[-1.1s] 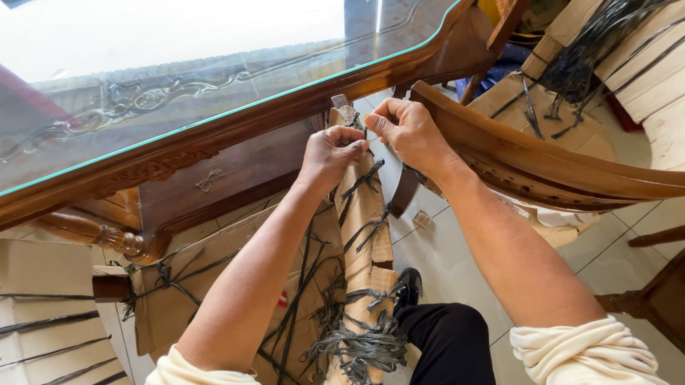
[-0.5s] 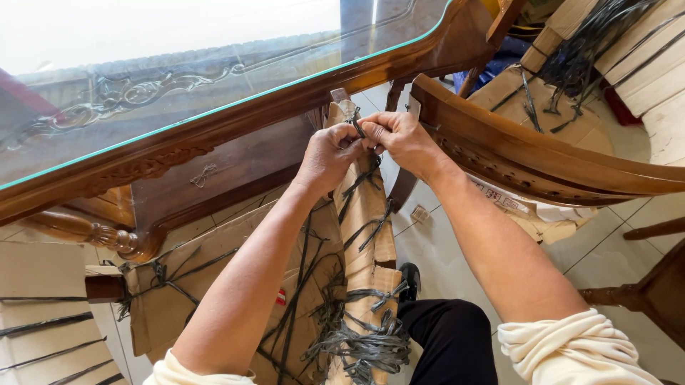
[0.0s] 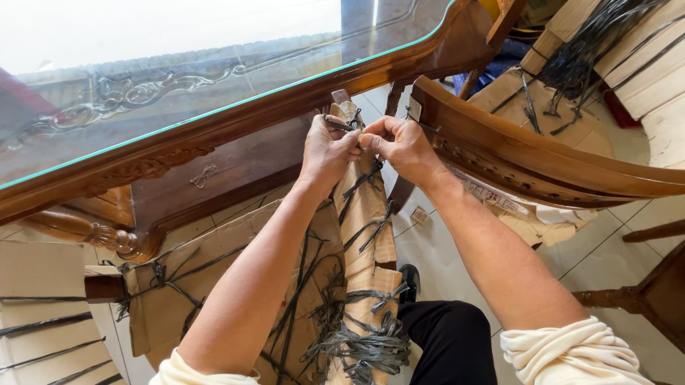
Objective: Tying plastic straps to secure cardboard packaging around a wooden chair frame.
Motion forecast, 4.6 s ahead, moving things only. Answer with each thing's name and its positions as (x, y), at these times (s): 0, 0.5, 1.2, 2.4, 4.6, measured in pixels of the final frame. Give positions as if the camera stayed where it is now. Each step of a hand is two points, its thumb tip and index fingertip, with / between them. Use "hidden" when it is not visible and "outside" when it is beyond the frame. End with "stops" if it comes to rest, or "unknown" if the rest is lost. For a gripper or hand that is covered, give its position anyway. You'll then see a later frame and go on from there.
black plastic strap: (352, 126) (355, 125) (360, 128) (355, 132) (365, 140)
left hand: (359, 128)/(347, 125) (359, 137)/(342, 123) (352, 122)/(346, 127) (351, 141)/(345, 129) (235, 347)/(223, 316)

